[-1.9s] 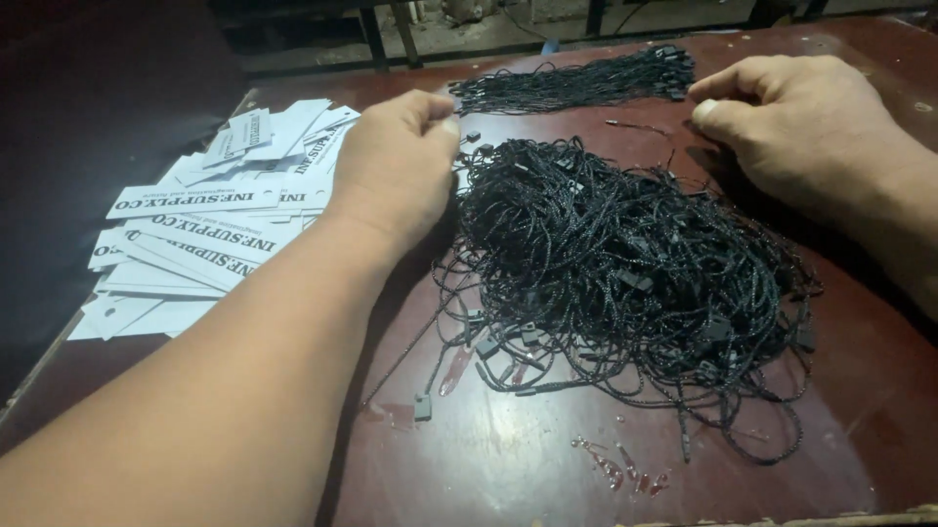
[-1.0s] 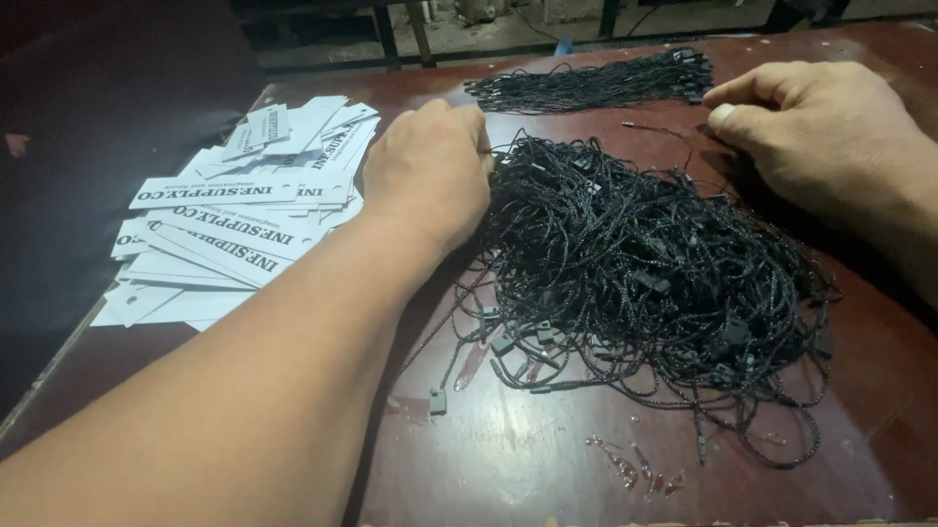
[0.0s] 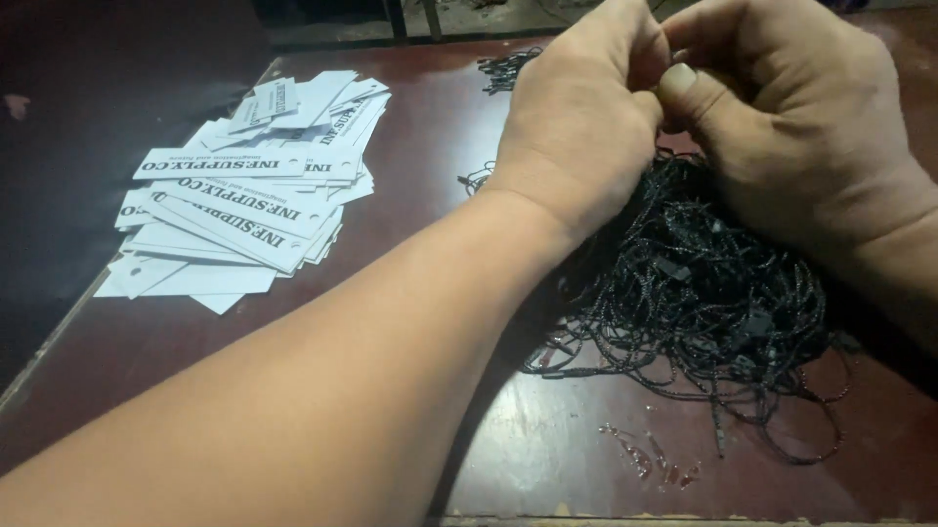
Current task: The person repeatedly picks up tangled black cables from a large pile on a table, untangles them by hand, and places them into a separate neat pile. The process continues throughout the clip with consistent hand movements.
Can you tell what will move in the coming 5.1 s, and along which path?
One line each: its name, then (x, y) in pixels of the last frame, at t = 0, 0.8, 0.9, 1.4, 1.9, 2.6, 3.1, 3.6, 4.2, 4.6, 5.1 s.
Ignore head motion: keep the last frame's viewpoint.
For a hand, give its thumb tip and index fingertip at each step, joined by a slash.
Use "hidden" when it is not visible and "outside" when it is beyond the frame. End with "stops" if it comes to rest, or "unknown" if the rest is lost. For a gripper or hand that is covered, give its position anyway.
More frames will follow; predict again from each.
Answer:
tangled pile of black cords: (682, 278) (684, 257) (680, 259) (686, 241) (682, 247) (670, 237) (681, 242) (666, 240) (665, 243) (659, 241) (657, 241)
left hand: (635, 108)/(655, 84) (639, 103)/(621, 109) (646, 131)/(616, 132) (642, 20)/(590, 7) (608, 111)/(590, 124) (581, 88)/(572, 117) (577, 110)/(570, 132) (564, 106)/(564, 129) (569, 116)/(578, 144) (555, 56)/(504, 108) (519, 92)/(516, 92)
right hand: (656, 69)/(654, 48) (724, 65)/(718, 64) (707, 86)/(700, 87) (726, 65)/(733, 77) (769, 46)/(778, 61) (758, 48)/(772, 63) (768, 44)/(778, 60) (792, 46)/(803, 48) (788, 47)/(801, 52) (806, 42)/(814, 46) (836, 35)/(849, 33)

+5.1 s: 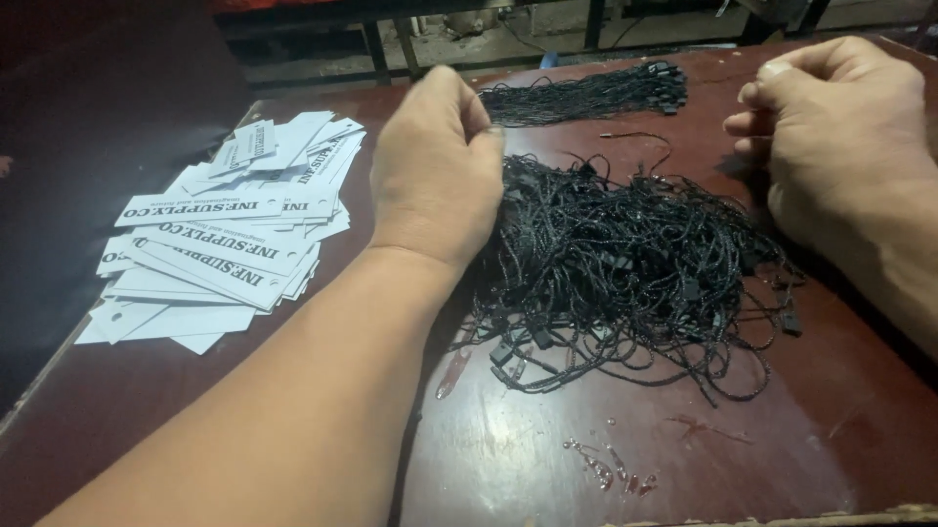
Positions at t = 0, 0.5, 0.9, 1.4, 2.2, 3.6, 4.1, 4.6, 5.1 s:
tangled pile of black cords: (619, 266) (641, 273) (662, 281) (617, 269) stops
black cord with plastic clasp: hidden hidden hidden hidden (587, 125) (545, 134) (576, 143) (574, 136) (580, 134)
left hand: (481, 135)/(476, 137) (568, 119)/(555, 126) (617, 128)/(593, 164) (460, 104)/(467, 135) (474, 104)/(457, 130) (444, 163)/(474, 163) (450, 165)/(476, 162) (448, 150)/(465, 125) (482, 150)/(471, 138)
right hand: (765, 72)/(775, 71) (724, 82)/(725, 92) (681, 74)/(674, 80) (641, 141)/(640, 156) (696, 112)/(703, 123) (637, 139)/(620, 137) (681, 135)/(684, 142) (711, 123)/(691, 126) (700, 133)/(685, 122)

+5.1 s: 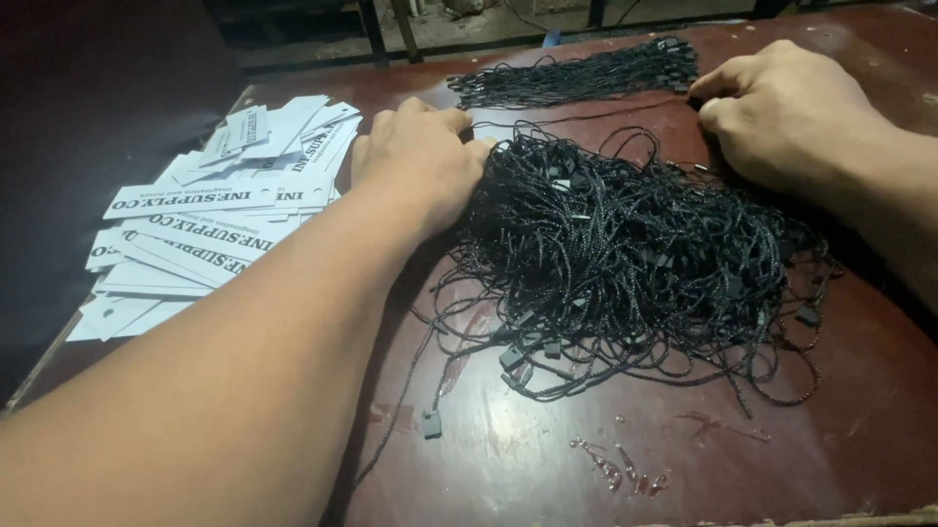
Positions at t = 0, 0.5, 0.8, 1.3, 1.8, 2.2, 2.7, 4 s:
tangled pile of black cords: (616, 252) (616, 252) (616, 252) (616, 252) (626, 258) (646, 271) (638, 272) (601, 191)
black cord with plastic clasp: hidden hidden hidden hidden hidden (670, 134) (672, 130) (685, 102)
left hand: (481, 135)/(469, 122) (501, 117)/(474, 117) (504, 101)/(470, 104) (450, 67)/(422, 65) (523, 146)/(520, 143) (636, 59)/(639, 6) (670, 164)/(660, 167) (560, 150)/(570, 104)
right hand: (710, 113)/(694, 102) (691, 106)/(690, 101) (678, 96)/(678, 107) (713, 81)/(704, 76) (663, 170)/(647, 165) (683, 121)/(661, 100) (653, 128)/(670, 116) (706, 88)/(709, 88)

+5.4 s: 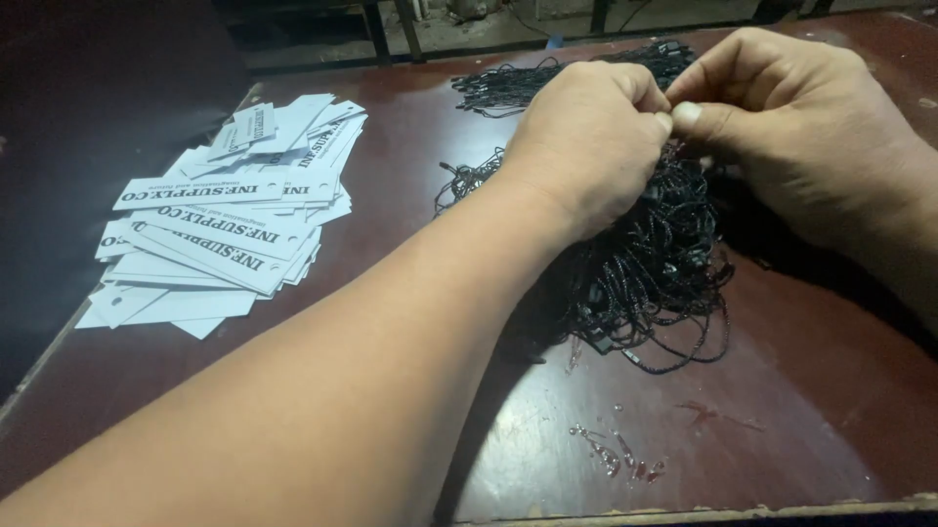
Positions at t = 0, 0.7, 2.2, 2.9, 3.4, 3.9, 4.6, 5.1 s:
tangled pile of black cords: (623, 249) (620, 241) (593, 251) stops
black cord with plastic clasp: (671, 117) (675, 79) (611, 104) (605, 97) (600, 99) (564, 101) (564, 101) hidden
left hand: (661, 123)/(668, 140) (634, 68)/(621, 95) (471, 146)/(482, 150) (497, 63)/(514, 101) (502, 82)/(507, 114) (424, 95)/(447, 107) (405, 172)/(431, 172) (407, 175)/(444, 159)
right hand: (671, 122)/(672, 104) (722, 66)/(721, 69) (741, 54)/(730, 65) (723, 76)/(719, 84) (701, 93)/(704, 114) (627, 134)/(605, 110) (629, 98)/(617, 134) (620, 124)/(583, 124)

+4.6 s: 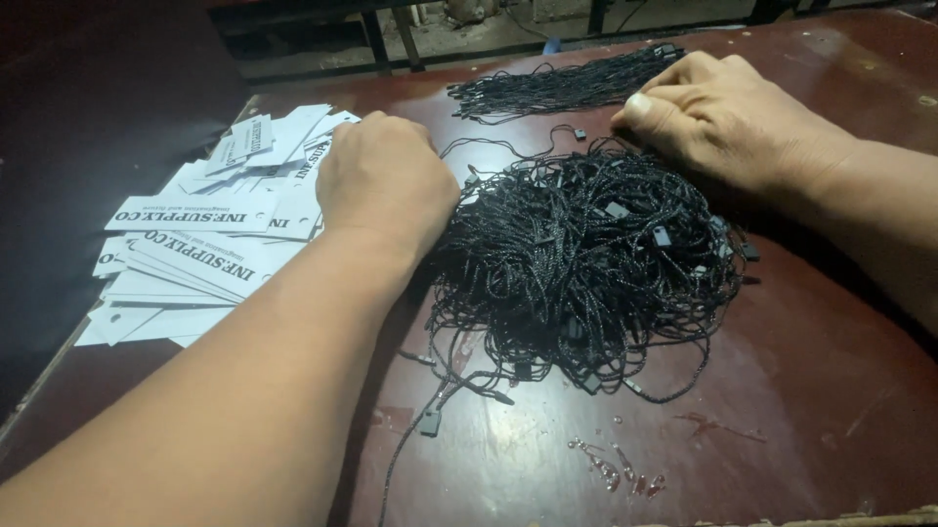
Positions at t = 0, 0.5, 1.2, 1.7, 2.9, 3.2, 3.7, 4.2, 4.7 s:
black cord with plastic clasp: (513, 149) (513, 152) (554, 119) (557, 114) (557, 113) (558, 115) (556, 122) (560, 124) (565, 120)
left hand: (401, 184)/(427, 183) (402, 187)/(439, 169) (443, 149)/(459, 164) (466, 143)/(461, 154) (474, 150)/(457, 144) (476, 152)/(457, 141) (479, 152)/(457, 144) (477, 153)/(456, 142) (475, 153)/(448, 129)
right hand: (624, 105)/(613, 140) (615, 130)/(579, 131) (654, 66)/(672, 143) (659, 107)/(665, 125) (653, 119)/(661, 124) (660, 108)/(672, 129) (659, 114)/(669, 118) (667, 109)/(668, 114) (706, 111)/(699, 111)

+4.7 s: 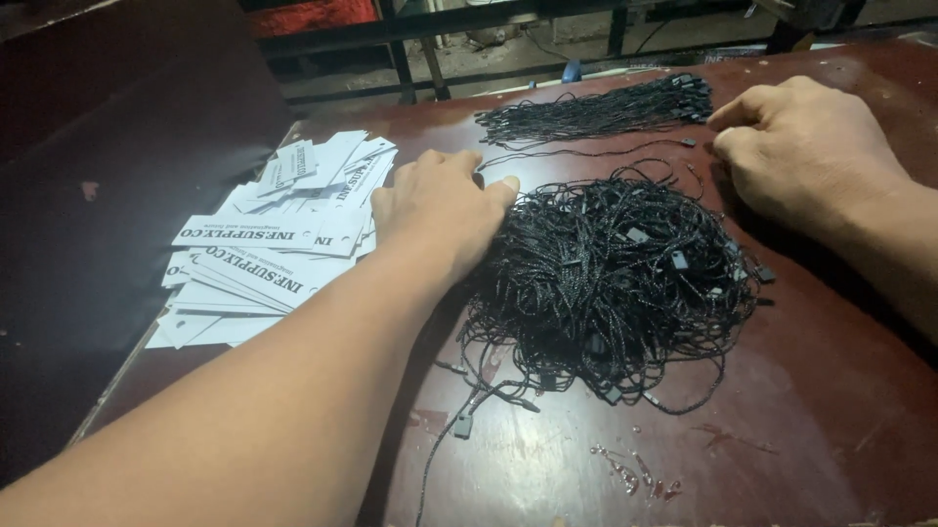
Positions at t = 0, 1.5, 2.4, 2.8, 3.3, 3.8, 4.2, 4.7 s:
tangled pile of black cords: (613, 281) (613, 281) (613, 281) (641, 271) (637, 245) (622, 252) (606, 257) (605, 263)
black cord with plastic clasp: hidden hidden hidden hidden (719, 205) (725, 211) (728, 208) (743, 183)
left hand: (504, 178)/(478, 155) (522, 165)/(500, 149) (490, 115)/(458, 112) (660, 303)/(635, 173) (645, 298)/(610, 162) (580, 160)/(556, 135) (502, 168)/(539, 142) (508, 106)/(523, 120)
right hand: (723, 140)/(717, 139) (685, 133)/(691, 130) (726, 123)/(723, 109) (718, 261)/(706, 225) (724, 218)/(729, 214) (738, 212)/(739, 207) (748, 204)/(759, 202) (768, 163)/(769, 169)

